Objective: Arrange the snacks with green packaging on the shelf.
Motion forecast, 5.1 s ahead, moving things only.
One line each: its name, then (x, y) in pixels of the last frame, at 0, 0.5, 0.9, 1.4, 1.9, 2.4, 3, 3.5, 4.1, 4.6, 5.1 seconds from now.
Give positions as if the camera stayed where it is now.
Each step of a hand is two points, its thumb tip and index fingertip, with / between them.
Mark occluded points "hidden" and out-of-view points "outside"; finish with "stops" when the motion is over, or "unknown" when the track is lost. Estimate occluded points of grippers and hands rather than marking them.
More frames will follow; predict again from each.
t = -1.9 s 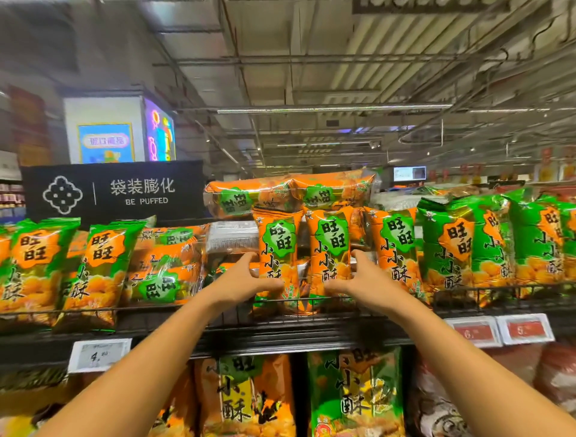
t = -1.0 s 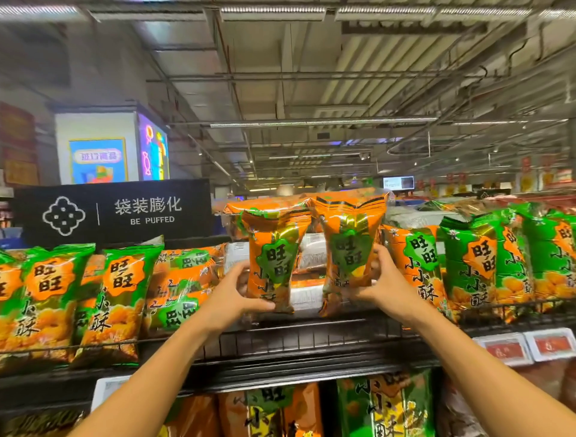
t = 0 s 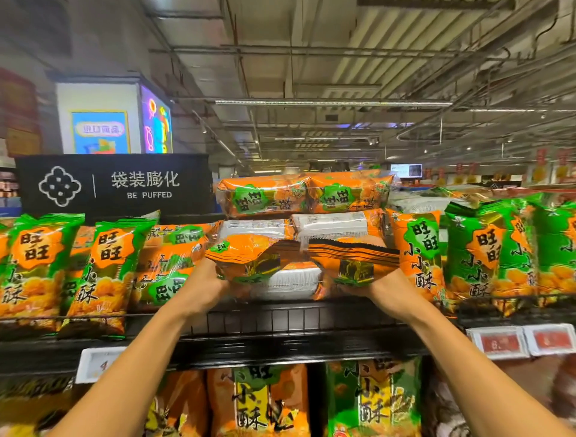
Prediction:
orange snack bag: (252, 261) (239, 259) (241, 252) (244, 232) (248, 241) (249, 242) (238, 229) (205, 225) (244, 238) stops
orange snack bag: (354, 263) (355, 259) (358, 245) (365, 225) (358, 238) (357, 240) (357, 231) (360, 237) (386, 223) (402, 215) (367, 230)
left hand: (254, 288)/(257, 264) (255, 287)/(262, 260) (247, 294)/(251, 265) (254, 272)/(248, 249) (253, 265)/(255, 268) (251, 260)/(258, 262) (228, 247)/(241, 241) (192, 241)/(225, 240) (223, 241)/(247, 257) (225, 239)/(249, 252) (241, 248)/(249, 244)
right hand: (339, 288)/(345, 245) (342, 287)/(342, 248) (341, 287)/(346, 243) (346, 267)/(353, 246) (361, 244)/(349, 248) (367, 238)/(346, 246) (369, 239)/(350, 237) (380, 235)/(362, 229) (396, 231)/(371, 238) (394, 233)/(357, 233) (378, 227)/(350, 238)

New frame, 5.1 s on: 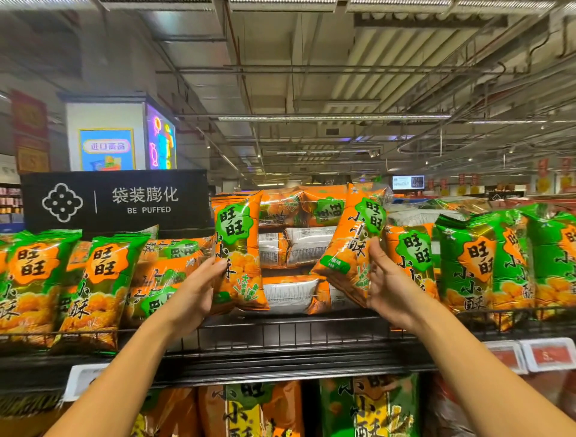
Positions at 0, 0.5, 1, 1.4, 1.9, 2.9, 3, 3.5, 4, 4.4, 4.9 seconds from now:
orange snack bag: (238, 250) (240, 270) (240, 263) (237, 253) (238, 253) (216, 246) (209, 241) (204, 247) (231, 243) (258, 248) (258, 262)
orange snack bag: (357, 243) (344, 263) (343, 261) (343, 251) (341, 250) (358, 243) (359, 242) (356, 242) (359, 234) (356, 244) (350, 266)
left hand: (231, 263)/(241, 257) (232, 259)/(243, 261) (236, 264)/(247, 260) (232, 281)/(230, 248) (229, 267)/(237, 254) (200, 254)/(235, 250) (192, 250)/(232, 244) (183, 255)/(234, 246) (247, 269)/(230, 249) (279, 274)/(238, 245) (288, 290)/(237, 262)
right hand: (368, 240)/(341, 251) (348, 249)/(331, 264) (350, 254)/(330, 262) (347, 270)/(344, 251) (353, 257)/(347, 252) (376, 248)/(347, 251) (377, 246)/(345, 249) (378, 248)/(337, 247) (352, 246)/(355, 256) (333, 266)/(371, 255) (324, 281)/(371, 272)

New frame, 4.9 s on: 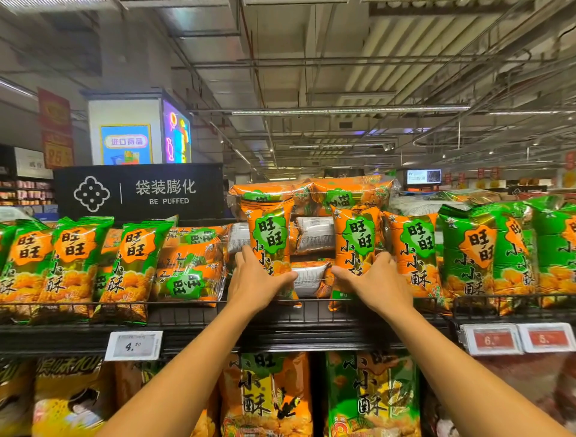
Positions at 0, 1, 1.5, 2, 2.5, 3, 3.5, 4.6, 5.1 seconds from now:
orange snack bag: (271, 248) (285, 260) stops
orange snack bag: (356, 252) (343, 261) (343, 259) (344, 251) stops
orange snack bag: (415, 255) (415, 255) (415, 255) (415, 255) (415, 255) (421, 263) (408, 242) hidden hidden
left hand: (298, 273)/(251, 247) (295, 287)/(271, 254) (298, 280)/(268, 252) (290, 265)/(274, 237) (372, 262)/(368, 239) (444, 273)/(383, 249) (423, 267)/(377, 237) unknown
right hand: (331, 266)/(376, 259) (331, 282)/(361, 259) (333, 281)/(365, 256) (390, 271)/(404, 242) (558, 247)/(575, 224) (512, 261)/(520, 249) (462, 274)/(476, 256) unknown

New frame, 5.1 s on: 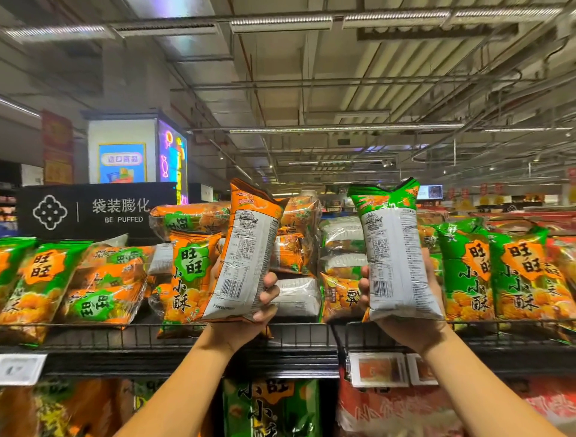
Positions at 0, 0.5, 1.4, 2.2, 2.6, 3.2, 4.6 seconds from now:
orange snack bag: hidden (270, 253) (260, 256) (266, 246) (267, 249) (260, 255) (244, 261)
green snack bag: hidden (380, 256) (351, 253) (362, 255) (364, 254) (379, 253) (337, 275)

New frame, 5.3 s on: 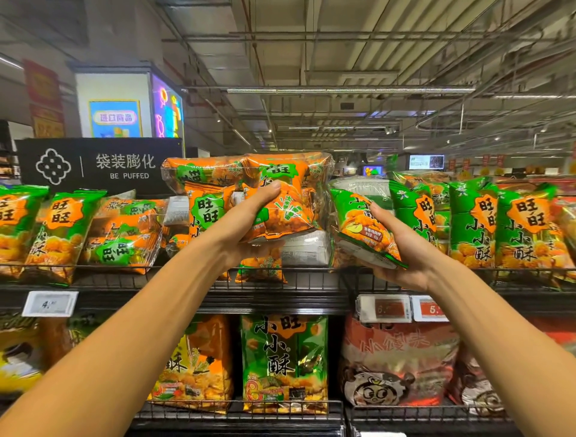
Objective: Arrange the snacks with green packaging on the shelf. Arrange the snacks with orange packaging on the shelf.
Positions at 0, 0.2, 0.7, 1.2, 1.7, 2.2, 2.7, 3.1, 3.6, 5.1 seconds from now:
orange snack bag: (281, 205) (281, 207) (272, 188) (278, 187) (303, 217) (309, 232) (308, 232) (308, 232) (308, 232) hidden
green snack bag: (364, 227) (365, 228) (359, 221) (375, 191) (370, 224) (369, 231) stops
red and clear rice cracker pack: (567, 225) (567, 225) (567, 225) (567, 225) (567, 225) (567, 225) (567, 225) (567, 225) (567, 225) outside
left hand: (284, 185)/(285, 204) (286, 187)/(288, 208) (278, 193)/(284, 203) (293, 225)/(275, 202) (315, 241)/(296, 220) (320, 246)/(288, 218) (313, 254)/(290, 221) (331, 258)/(316, 227) (575, 312)/(568, 283) outside
right hand: (365, 206)/(352, 233) (367, 207)/(353, 236) (363, 216)/(346, 227) (363, 226)/(391, 197) (366, 240)/(390, 224) (365, 245)/(393, 228) (380, 251)/(397, 234) (448, 267)/(457, 239) outside outside

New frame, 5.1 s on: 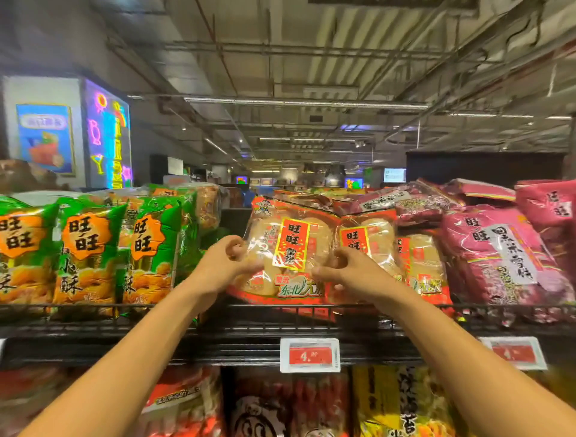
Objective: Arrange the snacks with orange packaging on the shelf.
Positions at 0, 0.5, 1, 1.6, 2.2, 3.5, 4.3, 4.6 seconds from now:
red and clear rice cracker pack: (288, 252) (293, 218) (296, 219) (298, 226) (304, 254) (299, 236) (297, 228) (302, 220)
left hand: (265, 264)/(251, 245) (272, 257)/(250, 216) (275, 257)/(263, 224) (266, 270)/(264, 244) (263, 260)/(260, 233) (256, 237)/(256, 217) (242, 233)/(248, 214) (258, 249)/(245, 210)
right hand: (310, 271)/(319, 263) (324, 241)/(327, 218) (328, 239)/(330, 220) (324, 259)/(327, 232) (332, 268)/(328, 244) (345, 235)/(337, 226) (349, 231)/(343, 213) (343, 236)/(332, 226)

